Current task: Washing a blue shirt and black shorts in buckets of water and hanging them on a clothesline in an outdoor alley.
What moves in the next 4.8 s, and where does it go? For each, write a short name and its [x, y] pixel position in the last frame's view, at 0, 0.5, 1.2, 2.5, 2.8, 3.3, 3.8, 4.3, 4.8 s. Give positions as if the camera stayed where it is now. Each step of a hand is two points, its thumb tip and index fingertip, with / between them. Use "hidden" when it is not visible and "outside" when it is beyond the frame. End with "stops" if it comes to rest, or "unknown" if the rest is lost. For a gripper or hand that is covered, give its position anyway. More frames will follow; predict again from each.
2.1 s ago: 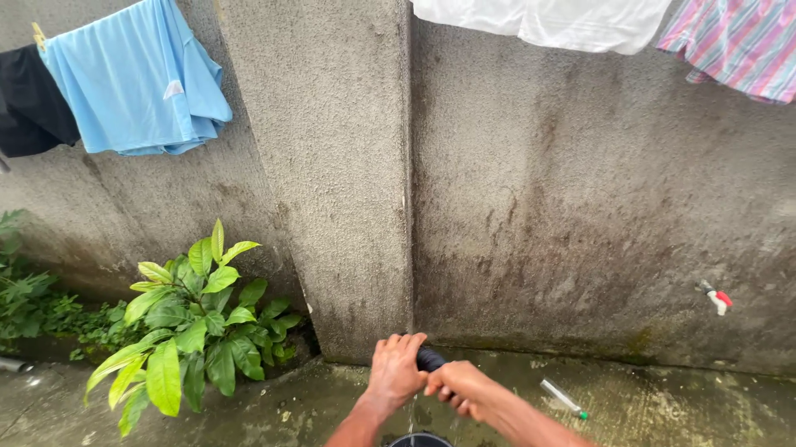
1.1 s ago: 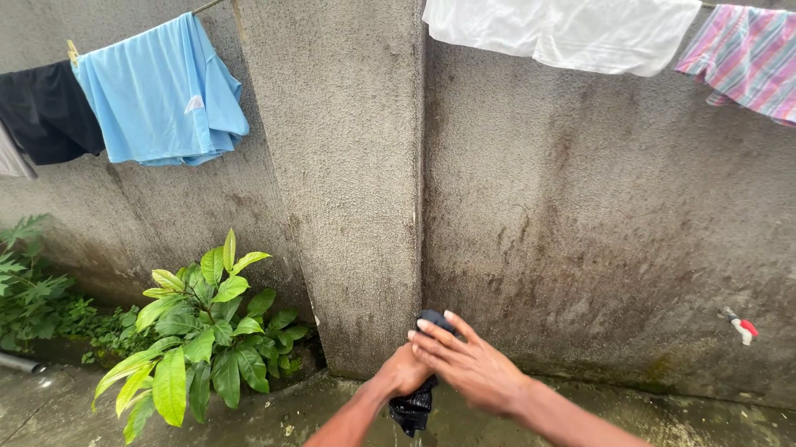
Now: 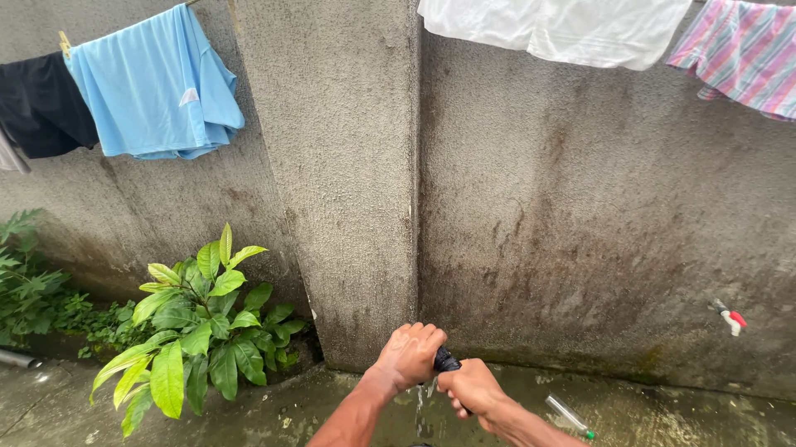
black shorts: [444, 361] [443, 358] [432, 327] [444, 382] [448, 381] [447, 361] [448, 358] [436, 378] [439, 386]
left hand: [442, 357]/[438, 344] [439, 357]/[439, 334] [442, 343]/[434, 337] [431, 385]/[434, 363] [438, 394]/[442, 363] [444, 385]/[438, 377] [460, 385]/[450, 377] [437, 391]/[419, 358] [441, 403]/[424, 367]
right hand: [442, 386]/[449, 388] [434, 378]/[444, 378] [461, 338]/[449, 324] [452, 389]/[458, 389] [464, 401]/[469, 393] [460, 391]/[428, 340] [455, 363]/[451, 345] [440, 381]/[443, 369] [445, 394]/[449, 380]

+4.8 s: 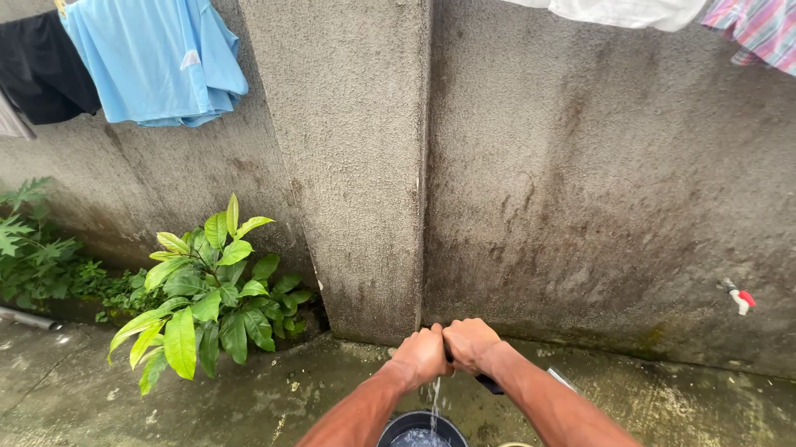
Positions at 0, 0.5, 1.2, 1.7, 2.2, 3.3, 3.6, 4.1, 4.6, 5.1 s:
black shorts: [450, 356] [457, 352] [441, 337] [325, 324] [198, 349] [78, 334] [104, 308] outside outside outside
left hand: [452, 372]/[435, 337] [458, 369]/[441, 339] [449, 357]/[426, 331] [325, 304]/[336, 323] [134, 318]/[169, 330] outside outside outside outside outside
right hand: [456, 364]/[460, 350] [463, 362]/[465, 348] [452, 341]/[439, 325] [354, 325]/[324, 295] [217, 339]/[233, 311] [97, 230]/[111, 234] [97, 213]/[100, 214] [59, 239]/[48, 243] outside outside

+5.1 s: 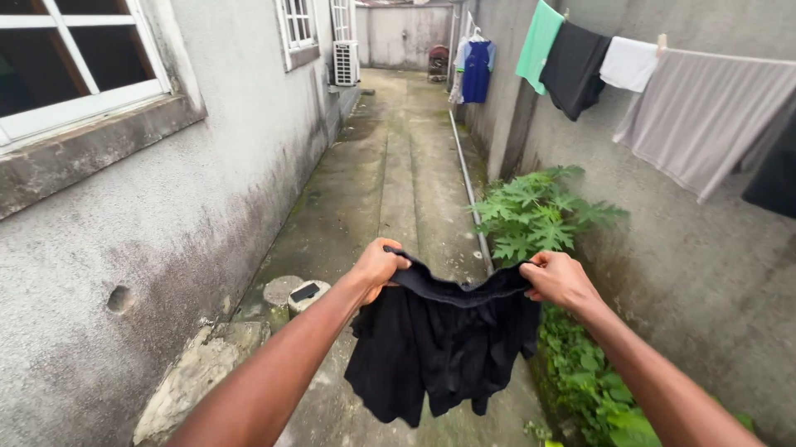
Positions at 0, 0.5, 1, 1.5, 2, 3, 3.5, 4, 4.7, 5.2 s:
black shorts: [443, 338] [489, 256] [458, 222] [446, 179] [456, 141] [448, 103] [458, 82] [447, 67] [436, 54] [439, 45]
left hand: [404, 257]/[403, 245] [404, 212]/[411, 207] [398, 168]/[405, 169] [393, 144]/[402, 144] [403, 111]/[406, 112] [417, 76]/[416, 82] [439, 53]/[436, 60] [425, 40]/[422, 49] [420, 29]/[414, 37] [417, 23]/[414, 30]
right hand: [527, 264]/[529, 269] [552, 206]/[536, 202] [520, 164]/[507, 161] [500, 140]/[489, 138] [500, 101]/[491, 99] [492, 74]/[491, 79] [497, 60]/[494, 64] [474, 53]/[473, 51] [464, 28]/[469, 35] [459, 21]/[462, 25]

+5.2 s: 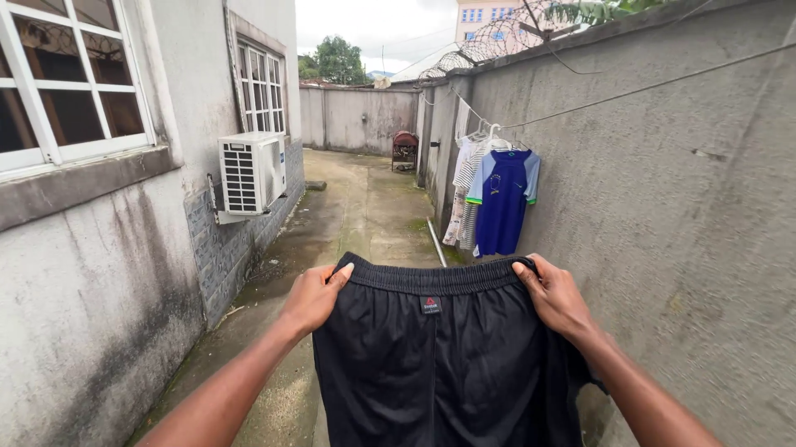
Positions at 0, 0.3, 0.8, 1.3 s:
black shorts: [442, 356] [431, 327] [407, 286] [419, 232]
left hand: [349, 263]/[338, 280] [355, 250]/[343, 267] [361, 226]/[362, 237] [382, 188]/[392, 195]
right hand: [516, 262]/[521, 266] [500, 246]/[507, 257] [478, 231]/[486, 238] [485, 193]/[484, 195]

